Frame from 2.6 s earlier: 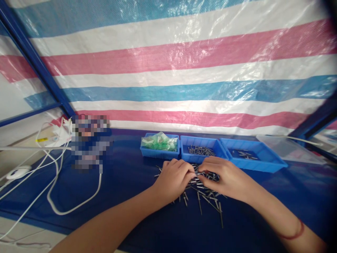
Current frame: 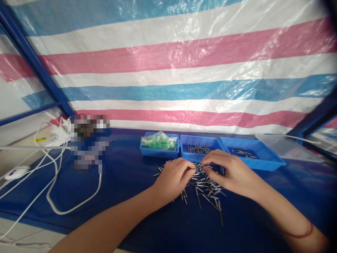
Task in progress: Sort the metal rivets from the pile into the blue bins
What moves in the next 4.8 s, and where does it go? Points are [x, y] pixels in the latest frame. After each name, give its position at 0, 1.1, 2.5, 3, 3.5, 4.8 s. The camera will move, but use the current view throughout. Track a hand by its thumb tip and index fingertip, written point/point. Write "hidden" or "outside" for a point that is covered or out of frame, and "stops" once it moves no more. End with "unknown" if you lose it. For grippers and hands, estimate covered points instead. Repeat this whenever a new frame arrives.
metal rivet: hidden hidden hidden hidden [193, 166] [239, 148]
left hand: [194, 172]/[195, 173] [195, 171]/[194, 177] [199, 187]/[194, 185] [195, 178]/[192, 178] [193, 170]/[193, 172] [196, 179]/[194, 182]
right hand: [206, 168]/[201, 169] [203, 165]/[200, 166] [225, 150]/[226, 153] [205, 172]/[206, 175] [198, 168]/[198, 171] [238, 144]/[244, 149]

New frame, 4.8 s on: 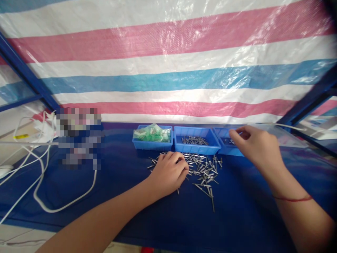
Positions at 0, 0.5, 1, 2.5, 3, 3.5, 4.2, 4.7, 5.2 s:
pile of metal rivets: [198, 171] [198, 171] [195, 166] [189, 181] [189, 176] [189, 177] [192, 176] [193, 170] [193, 170]
left hand: [189, 170]/[186, 173] [188, 168]/[187, 169] [180, 168]/[181, 156] [183, 155]/[189, 144] [184, 158]/[191, 149] [181, 160]/[187, 160] [183, 160]/[188, 158] [189, 159]/[189, 160] [187, 153]/[186, 154]

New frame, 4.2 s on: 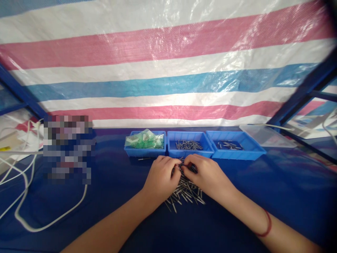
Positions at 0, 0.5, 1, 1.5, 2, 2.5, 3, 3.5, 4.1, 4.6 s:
metal rivet: hidden [180, 159] [186, 158] [220, 141] hidden hidden hidden hidden hidden hidden
metal rivet: [144, 159] [144, 159] [144, 159] [145, 158] [156, 161] [181, 163] [184, 164] [206, 138] hidden hidden
left hand: [177, 168]/[182, 166] [183, 167]/[183, 168] [180, 162]/[179, 163] [143, 161]/[144, 161] [153, 163]/[153, 167] [180, 165]/[181, 167] [182, 169]/[183, 169] [181, 172]/[182, 161] [182, 179]/[182, 178] [181, 175]/[181, 174]
right hand: [186, 167]/[186, 169] [182, 160]/[183, 156] [189, 159]/[189, 162] [222, 139]/[224, 138] [194, 158]/[194, 162] [184, 166]/[185, 168] [188, 165]/[187, 167] [213, 144]/[212, 145] [199, 153]/[200, 157] [185, 173]/[184, 174]

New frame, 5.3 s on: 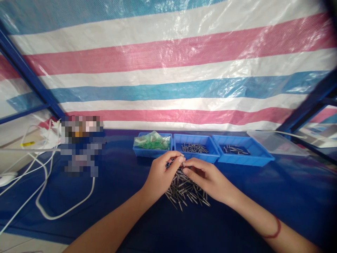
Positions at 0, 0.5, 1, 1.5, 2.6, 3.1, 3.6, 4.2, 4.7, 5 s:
metal rivet: [183, 164] [187, 163] [201, 150] hidden hidden hidden hidden hidden hidden hidden
left hand: [182, 159]/[184, 160] [185, 163]/[186, 162] [185, 166]/[185, 157] [189, 182]/[188, 181] [187, 166]/[188, 166] [185, 166]/[186, 162] [190, 184]/[189, 179] [188, 178]/[186, 180] [186, 166]/[188, 166] [185, 167]/[188, 168]
right hand: [185, 171]/[180, 170] [185, 170]/[180, 172] [208, 151]/[206, 153] [221, 146]/[224, 142] [185, 172]/[185, 177] [197, 159]/[198, 161] [236, 141]/[239, 143] [197, 166]/[197, 170] [190, 166]/[189, 169] [191, 163]/[190, 166]

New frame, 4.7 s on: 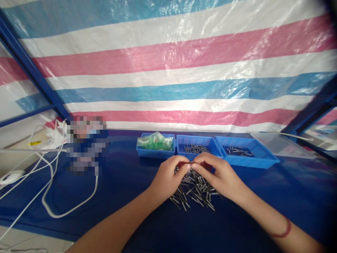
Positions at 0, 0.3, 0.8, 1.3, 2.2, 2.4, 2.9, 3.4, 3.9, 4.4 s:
metal rivet: [191, 163] [191, 163] [190, 160] [235, 146] hidden hidden hidden hidden hidden hidden
metal rivet: hidden hidden hidden hidden [192, 167] [190, 165] [190, 162] [235, 150] hidden hidden
left hand: [189, 166]/[191, 166] [189, 168]/[191, 168] [188, 167]/[187, 161] [191, 179]/[191, 179] [190, 166]/[192, 169] [189, 165]/[191, 162] [187, 162]/[189, 162] [201, 193]/[198, 182] [200, 198]/[197, 186] [197, 184]/[195, 184]
right hand: [194, 167]/[193, 169] [195, 163]/[194, 166] [202, 160]/[200, 162] [237, 144]/[239, 143] [194, 175]/[190, 177] [191, 175]/[189, 179] [194, 166]/[192, 168] [238, 147]/[243, 152] [209, 156]/[209, 156] [199, 169]/[198, 175]

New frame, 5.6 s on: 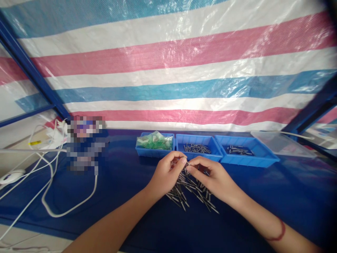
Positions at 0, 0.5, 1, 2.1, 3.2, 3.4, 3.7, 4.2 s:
metal rivet: [187, 162] [237, 146] hidden hidden hidden hidden hidden hidden
metal rivet: hidden hidden hidden [188, 164] [236, 148] hidden hidden hidden
left hand: [186, 160]/[187, 161] [204, 199]/[199, 177] [196, 185]/[193, 183] [186, 160]/[183, 155] [202, 195]/[198, 179] [196, 187]/[197, 181] [193, 180]/[190, 181] [183, 164]/[186, 164]
right hand: [189, 168]/[188, 171] [237, 143]/[240, 147] [216, 149]/[217, 150] [189, 171]/[190, 172] [235, 143]/[238, 148] [232, 143]/[235, 146] [198, 154]/[201, 158] [190, 164]/[190, 165]

